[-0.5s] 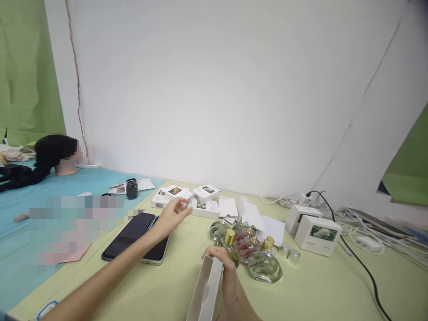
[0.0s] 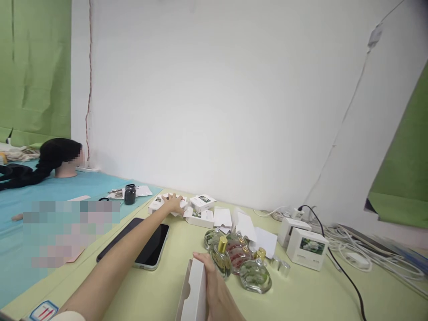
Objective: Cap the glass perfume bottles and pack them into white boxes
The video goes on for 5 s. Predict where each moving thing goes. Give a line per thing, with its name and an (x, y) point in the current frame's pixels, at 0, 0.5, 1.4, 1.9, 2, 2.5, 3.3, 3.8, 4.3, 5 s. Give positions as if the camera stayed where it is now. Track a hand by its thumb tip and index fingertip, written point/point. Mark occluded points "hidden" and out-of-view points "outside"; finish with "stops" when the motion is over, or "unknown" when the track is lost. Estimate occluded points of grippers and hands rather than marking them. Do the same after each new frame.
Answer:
plain white cardboard insert: (194, 294) (202, 246) (212, 186) (206, 189) (201, 193) (189, 202) (197, 211) (196, 214) (195, 219) (191, 223)
white box with yellow flower picture: (174, 204) (181, 200) (190, 251) (188, 250) (185, 251) (183, 254) (185, 251) (185, 251) (186, 253) (188, 246)
left hand: (184, 217)/(182, 200) (177, 196)/(174, 189) (190, 238)/(196, 241) (191, 242)/(187, 221) (191, 244)/(187, 226) (188, 246)/(185, 233) (191, 244)/(176, 220) (192, 244)/(181, 219) (191, 248)/(179, 219) (184, 245)/(177, 222)

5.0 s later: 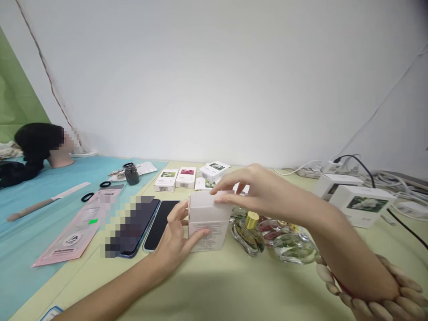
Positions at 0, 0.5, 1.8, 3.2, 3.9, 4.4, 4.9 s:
white box with yellow flower picture: (207, 235) (208, 228) (208, 228) (208, 230) (206, 225) (204, 233) (206, 220)
left hand: (202, 230)/(188, 205) (199, 225)/(195, 202) (211, 240)/(192, 196) (195, 222)/(203, 209) (189, 220)/(207, 224) (193, 210)/(199, 199) (187, 221)/(208, 234)
right hand: (218, 200)/(219, 204) (216, 210)/(217, 220) (206, 202)/(196, 193) (225, 203)/(228, 205) (253, 242)/(248, 235) (243, 234)/(240, 221) (253, 249)/(236, 227)

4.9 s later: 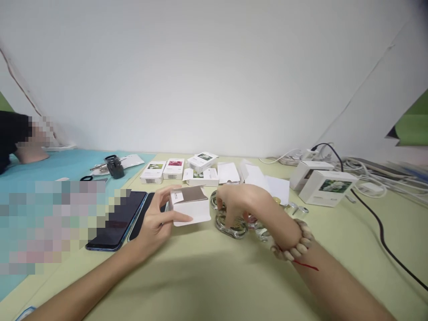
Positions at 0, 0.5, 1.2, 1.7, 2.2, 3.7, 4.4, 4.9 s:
white box with yellow flower picture: (191, 208) (193, 209) (194, 220) (197, 221) (198, 220) (182, 224) (184, 221) (184, 220)
oval glass perfume bottle with gold cap: (231, 225) (196, 244) (188, 187) (193, 191) (194, 194) (205, 224) (212, 218) (207, 206)
left hand: (171, 211)/(192, 221) (184, 220)/(197, 214) (177, 207)/(191, 206) (182, 213)/(187, 210) (186, 216)/(188, 208) (166, 206)/(172, 188) (187, 220)/(169, 199) (177, 213)/(180, 210)
right hand: (235, 232)/(220, 213) (218, 249)/(186, 230) (197, 186)/(181, 171) (198, 191)/(186, 185) (201, 201)/(191, 191) (226, 236)/(201, 205) (227, 229)/(193, 194) (227, 210)/(200, 158)

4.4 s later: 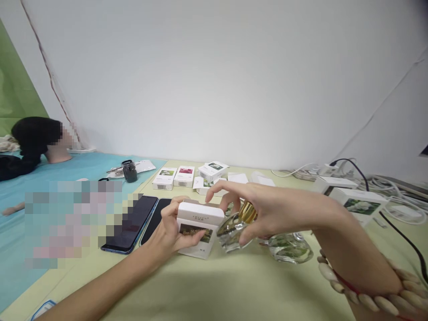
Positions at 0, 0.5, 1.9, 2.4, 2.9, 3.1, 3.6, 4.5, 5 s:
oval glass perfume bottle with gold cap: (235, 230) (235, 218) (207, 213) (203, 216) (203, 216) (203, 214) (201, 211) hidden hidden
left hand: (200, 230)/(185, 208) (190, 222)/(194, 218) (196, 231)/(202, 224) (200, 231)/(203, 224) (193, 228)/(201, 229) (185, 220)/(202, 227) (181, 214)/(189, 226) (185, 211)/(186, 207) (200, 229)/(209, 224)
right hand: (244, 243)/(209, 204) (246, 224)/(217, 170) (206, 216)/(198, 217) (222, 197)/(218, 203) (226, 202)/(223, 202) (219, 202)/(230, 214) (226, 215)/(230, 223) (211, 221)/(200, 209) (205, 215)/(204, 217)

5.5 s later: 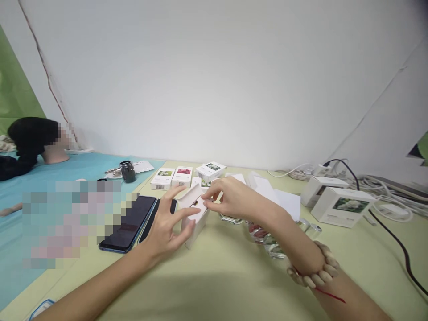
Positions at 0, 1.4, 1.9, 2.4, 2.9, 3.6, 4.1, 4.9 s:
white box with yellow flower picture: (193, 218) (193, 216) (194, 216) (198, 223) (198, 230) (211, 242) (311, 156) (338, 214)
left hand: (192, 222)/(200, 213) (184, 202)/(188, 196) (184, 204)/(188, 203) (200, 231)/(190, 192) (207, 252)/(207, 231) (216, 272)/(218, 244) (206, 243)/(216, 224) (210, 251)/(220, 239)
right hand: (207, 204)/(205, 207) (198, 204)/(188, 198) (197, 205)/(189, 205) (206, 237)/(189, 198) (210, 227)/(201, 219) (221, 243)/(221, 226) (316, 158)/(318, 144) (359, 217)/(346, 203)

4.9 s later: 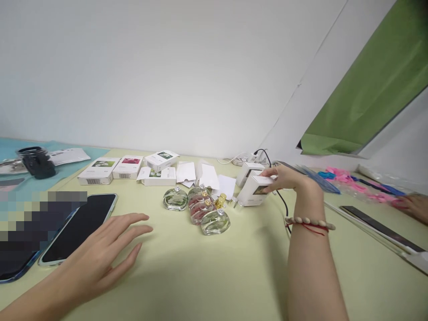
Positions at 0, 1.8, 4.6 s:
white box with yellow flower picture: (255, 190) hidden (288, 204)
left hand: (138, 247)/(152, 231) (138, 249)/(149, 244) unknown

